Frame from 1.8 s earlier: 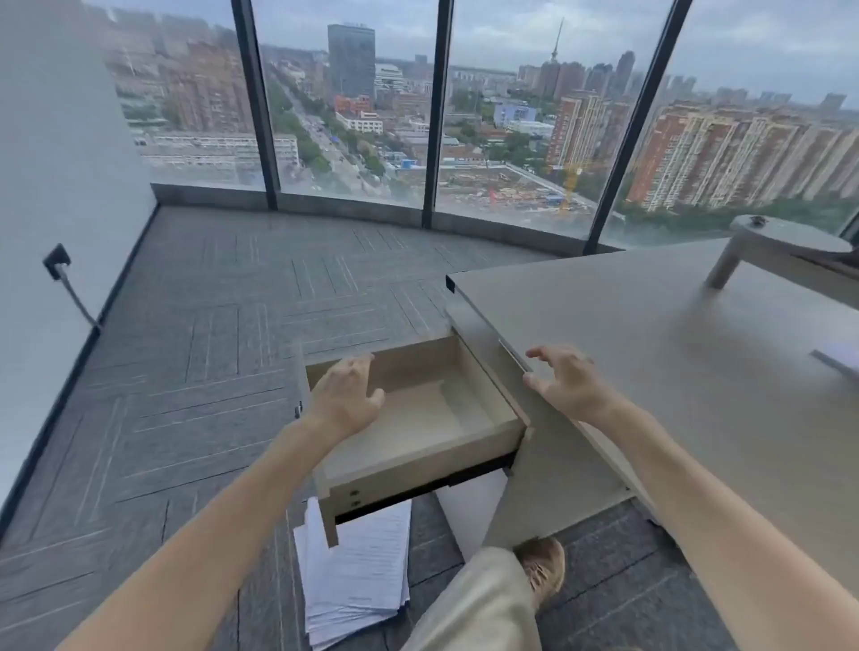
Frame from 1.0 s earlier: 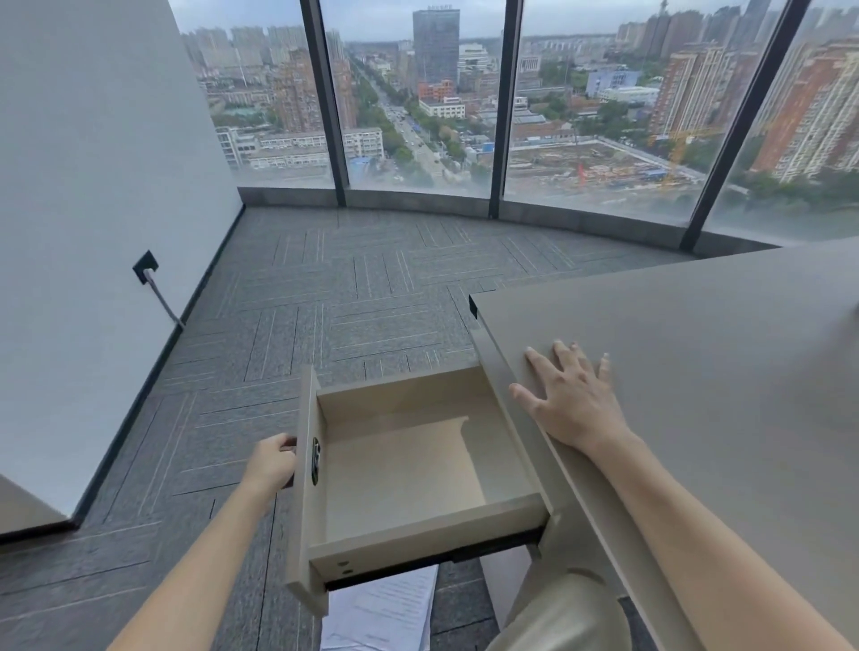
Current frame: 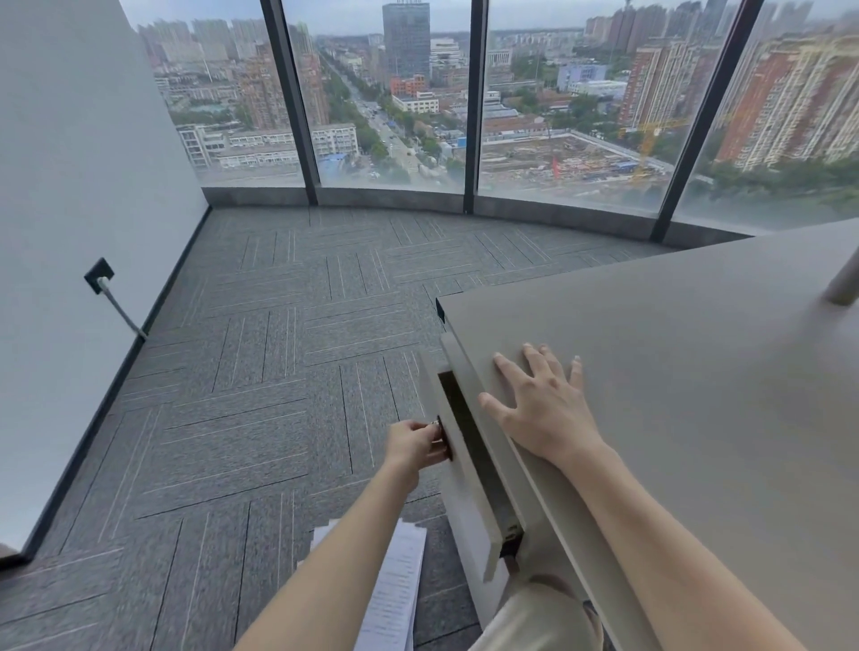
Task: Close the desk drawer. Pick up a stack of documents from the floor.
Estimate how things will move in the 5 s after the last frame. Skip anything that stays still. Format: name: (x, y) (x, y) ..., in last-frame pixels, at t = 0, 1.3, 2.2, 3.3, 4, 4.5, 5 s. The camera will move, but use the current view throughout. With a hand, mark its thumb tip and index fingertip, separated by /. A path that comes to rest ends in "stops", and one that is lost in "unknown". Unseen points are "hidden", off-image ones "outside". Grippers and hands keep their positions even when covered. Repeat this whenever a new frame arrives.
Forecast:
beige desk drawer: (470, 459) (477, 443) (470, 434) stops
stack of white printed documents: (380, 591) (380, 591) (380, 591) (380, 591) (380, 591) (366, 595) (359, 595)
left hand: (441, 428)/(441, 431) (465, 424)/(464, 431) (391, 475)/(383, 473) (251, 588)/(248, 590) (304, 606)/(291, 609) (305, 612)/(302, 605) (314, 613)/(312, 607)
right hand: (482, 391)/(497, 350) (482, 391)/(497, 350) (442, 470)/(463, 418) (318, 555)/(341, 529) (376, 585)/(397, 573) (372, 604)/(387, 578) (362, 611)/(388, 582)

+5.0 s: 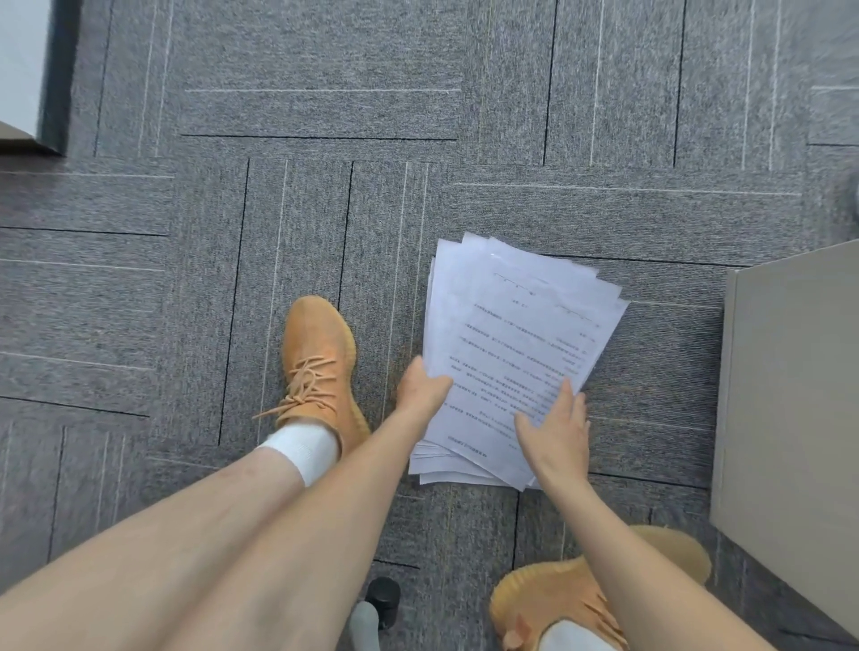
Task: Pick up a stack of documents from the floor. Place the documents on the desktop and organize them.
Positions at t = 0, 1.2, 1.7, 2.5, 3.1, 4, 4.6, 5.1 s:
stack of white printed documents: (507, 362) (666, 45) hidden hidden hidden hidden hidden hidden

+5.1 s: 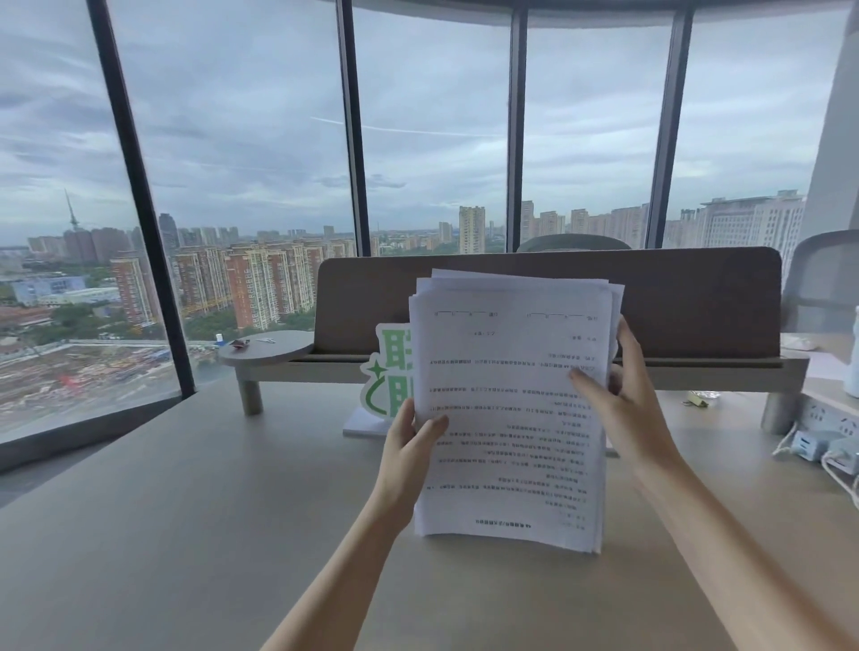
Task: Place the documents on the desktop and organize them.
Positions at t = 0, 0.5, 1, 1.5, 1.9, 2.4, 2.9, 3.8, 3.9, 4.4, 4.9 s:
stack of white printed documents: (513, 409) (512, 401) (507, 396) (500, 395) (498, 396) (497, 395) (500, 400) (250, 471) (217, 486) (170, 499) (188, 476)
left hand: (442, 423)/(449, 398) (450, 433)/(448, 404) (443, 435)/(451, 411) (435, 447)/(445, 422) (442, 452)/(446, 435) (443, 452)/(446, 431) (436, 446)/(446, 426) (172, 503)/(188, 504) (127, 515)/(141, 517) (80, 506)/(94, 497) (103, 473)/(123, 461)
right hand: (570, 368)/(599, 312) (573, 386)/(574, 349) (562, 419)/(559, 397) (554, 442)/(550, 419) (547, 439)/(548, 414) (558, 317)/(556, 257) (551, 360)/(564, 325) (328, 470)/(304, 451) (295, 483)/(284, 457) (229, 487)/(238, 468) (239, 456)/(240, 455)

